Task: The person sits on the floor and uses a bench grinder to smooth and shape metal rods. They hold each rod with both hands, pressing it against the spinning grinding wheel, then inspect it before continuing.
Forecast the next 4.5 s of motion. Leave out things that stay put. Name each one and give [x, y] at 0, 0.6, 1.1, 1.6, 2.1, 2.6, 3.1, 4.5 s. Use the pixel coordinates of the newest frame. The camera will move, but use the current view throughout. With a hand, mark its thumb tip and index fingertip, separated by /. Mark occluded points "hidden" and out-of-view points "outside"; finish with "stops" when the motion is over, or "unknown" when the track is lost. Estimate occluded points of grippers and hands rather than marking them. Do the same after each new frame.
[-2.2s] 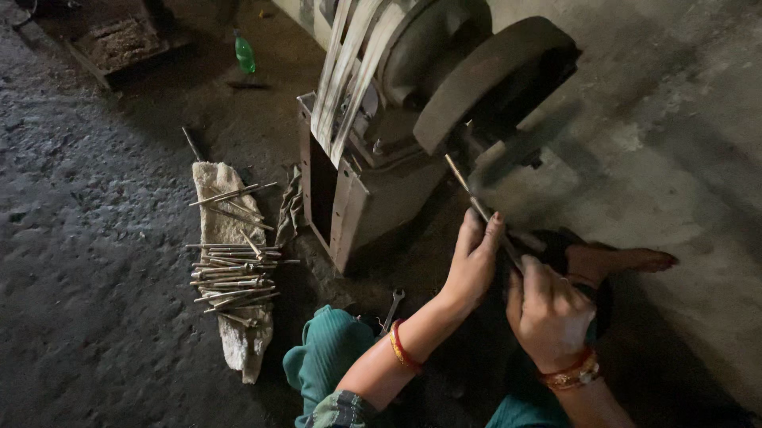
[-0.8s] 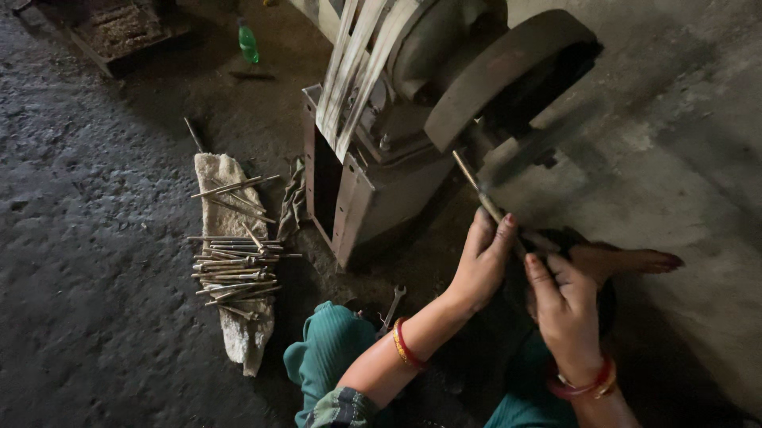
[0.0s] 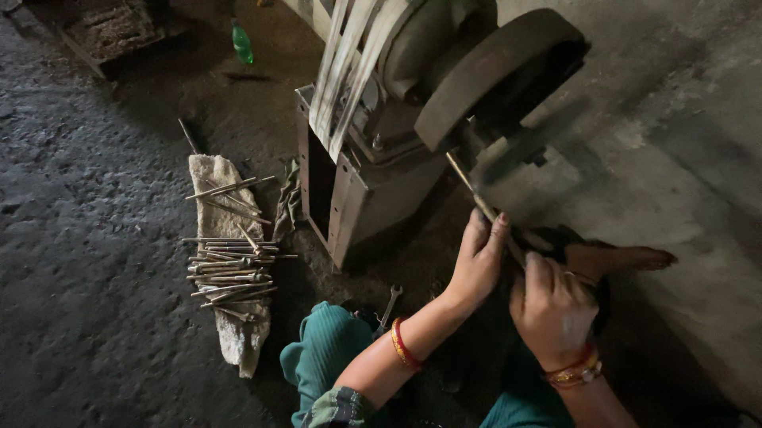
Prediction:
right hand: [523, 273]/[533, 250] [518, 260]/[517, 252] [528, 257]/[521, 280] [531, 253]/[523, 271] [516, 273]/[524, 252] [521, 256]/[512, 278] [533, 250]/[526, 272] [523, 256]/[518, 277]

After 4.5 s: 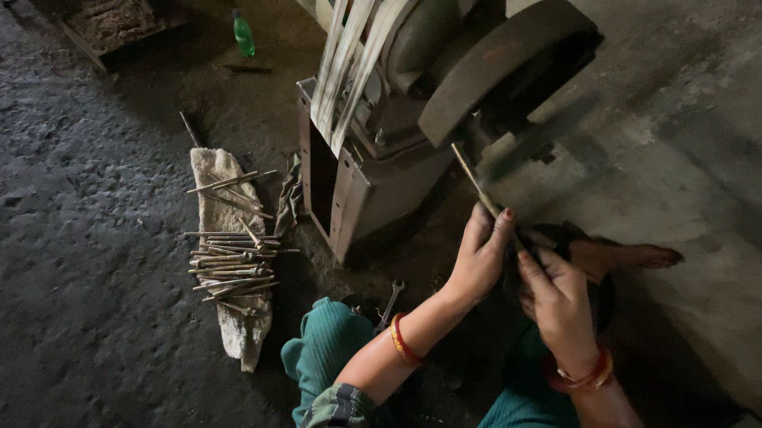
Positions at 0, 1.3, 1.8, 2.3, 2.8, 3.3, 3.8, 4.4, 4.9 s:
left hand: [507, 212]/[513, 200] [508, 216]/[510, 211] [509, 214]/[512, 209] [509, 216]/[511, 213] [507, 212]/[511, 215] [507, 216]/[509, 209] [510, 214]/[508, 213] [509, 216]/[509, 219] [506, 217]/[507, 213]
right hand: [525, 255]/[519, 276] [517, 262]/[522, 266] [522, 258]/[507, 265] [534, 253]/[531, 276] [516, 277]/[528, 254] [517, 259]/[514, 273] [528, 256]/[522, 277] [536, 252]/[527, 274] [517, 277]/[529, 255]

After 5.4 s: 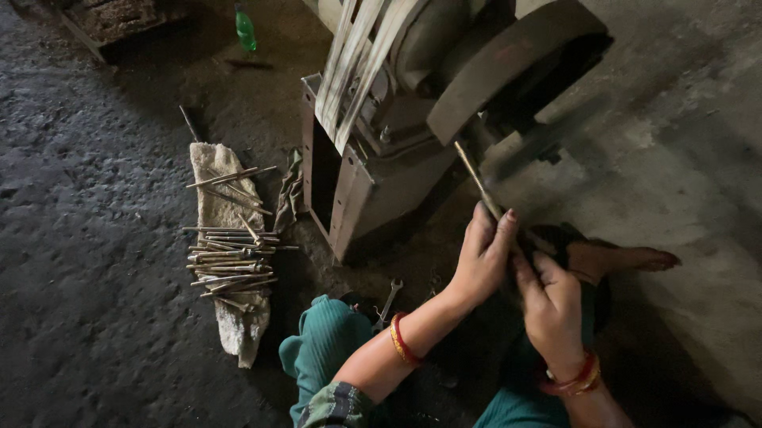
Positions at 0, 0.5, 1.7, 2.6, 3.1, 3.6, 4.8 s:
long brass-colored metal rod: [488, 199] [491, 202] [493, 210] [493, 208] [492, 209] [483, 315] [427, 253]
left hand: [512, 214]/[512, 210] [514, 217]/[512, 218] [517, 225]/[514, 233] [519, 222]/[515, 219] [518, 220]/[516, 219] [511, 344]/[505, 339] [438, 228]/[445, 233]
right hand: [520, 259]/[504, 259] [531, 257]/[513, 249] [525, 278]/[526, 272] [538, 264]/[538, 281] [541, 262]/[534, 280] [511, 380]/[514, 363] [413, 284]/[401, 295]

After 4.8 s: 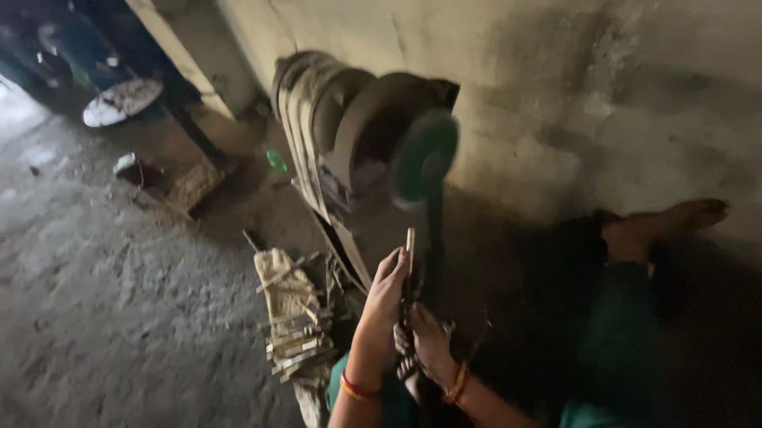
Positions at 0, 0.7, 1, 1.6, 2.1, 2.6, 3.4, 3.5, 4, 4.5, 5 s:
long brass-colored metal rod: [408, 273] [394, 251] [398, 250] [394, 250] [393, 251] [393, 251] [394, 251] [394, 252] [451, 313] [499, 345] [502, 382]
left hand: [403, 250]/[415, 252] [397, 231]/[402, 229] [400, 238]/[404, 236] [395, 231]/[399, 229] [393, 232]/[402, 231] [394, 233]/[401, 231] [397, 231]/[407, 233] [397, 232]/[408, 234] [434, 310]/[459, 315] [462, 336]/[471, 316] [443, 361]/[454, 353]
right hand: [410, 303]/[402, 315] [391, 292]/[384, 285] [392, 290]/[380, 283] [387, 291]/[378, 284] [385, 289]/[371, 294] [386, 288]/[374, 291] [386, 290]/[376, 293] [388, 290]/[377, 291] [471, 321]/[466, 311] [523, 383]/[534, 378] [511, 397]/[518, 385]

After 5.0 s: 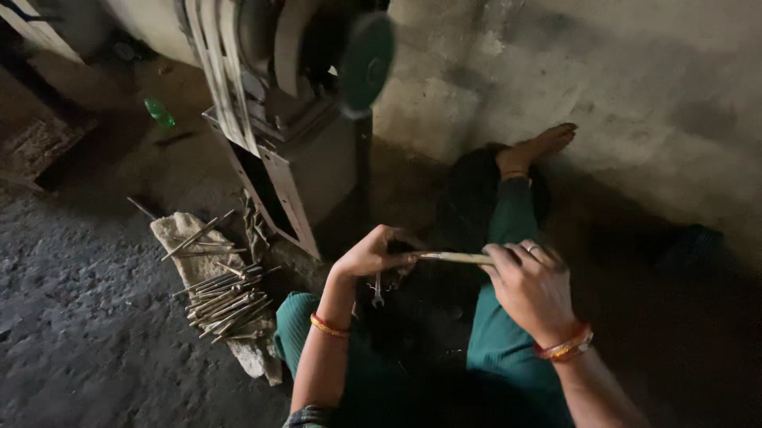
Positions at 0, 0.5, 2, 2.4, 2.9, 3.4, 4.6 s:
long brass-colored metal rod: [472, 258] [443, 239] [378, 138] [375, 139] [370, 143] [366, 142] [350, 132]
left hand: [416, 259]/[424, 251] [382, 230]/[388, 229] [319, 123]/[318, 116] [319, 121]/[316, 120] [313, 125]/[305, 126] [308, 128]/[295, 122] [290, 117]/[292, 110]
right hand: [482, 264]/[488, 251] [480, 250]/[484, 235] [432, 162]/[431, 143] [425, 165]/[427, 149] [418, 165]/[421, 151] [416, 166]/[418, 151] [391, 144]/[396, 137]

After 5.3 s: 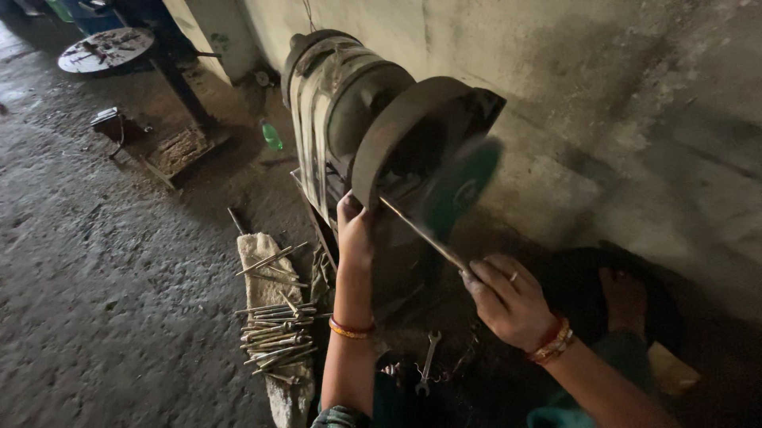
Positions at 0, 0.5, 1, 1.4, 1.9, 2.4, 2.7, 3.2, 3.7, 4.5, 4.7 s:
long brass-colored metal rod: [420, 233] [434, 244] [414, 231] [408, 224] [442, 237] [433, 242] [420, 236] [407, 226] [416, 231] [427, 243] [420, 237]
left hand: [372, 196]/[363, 184] [386, 196]/[390, 200] [370, 197]/[368, 183] [362, 196]/[358, 182] [393, 195]/[394, 197] [384, 199]/[389, 197] [374, 204]/[371, 195] [361, 199]/[359, 187] [370, 198]/[371, 190] [377, 204]/[379, 195] [371, 198]/[374, 193]
right hand: [465, 276]/[473, 279] [473, 298]/[485, 299] [451, 279]/[460, 278] [447, 269]/[453, 265] [482, 285]/[489, 282] [474, 295]/[478, 288] [458, 283]/[464, 279] [445, 269]/[446, 263] [454, 277]/[457, 271] [466, 290]/[478, 286] [460, 282]/[469, 275]

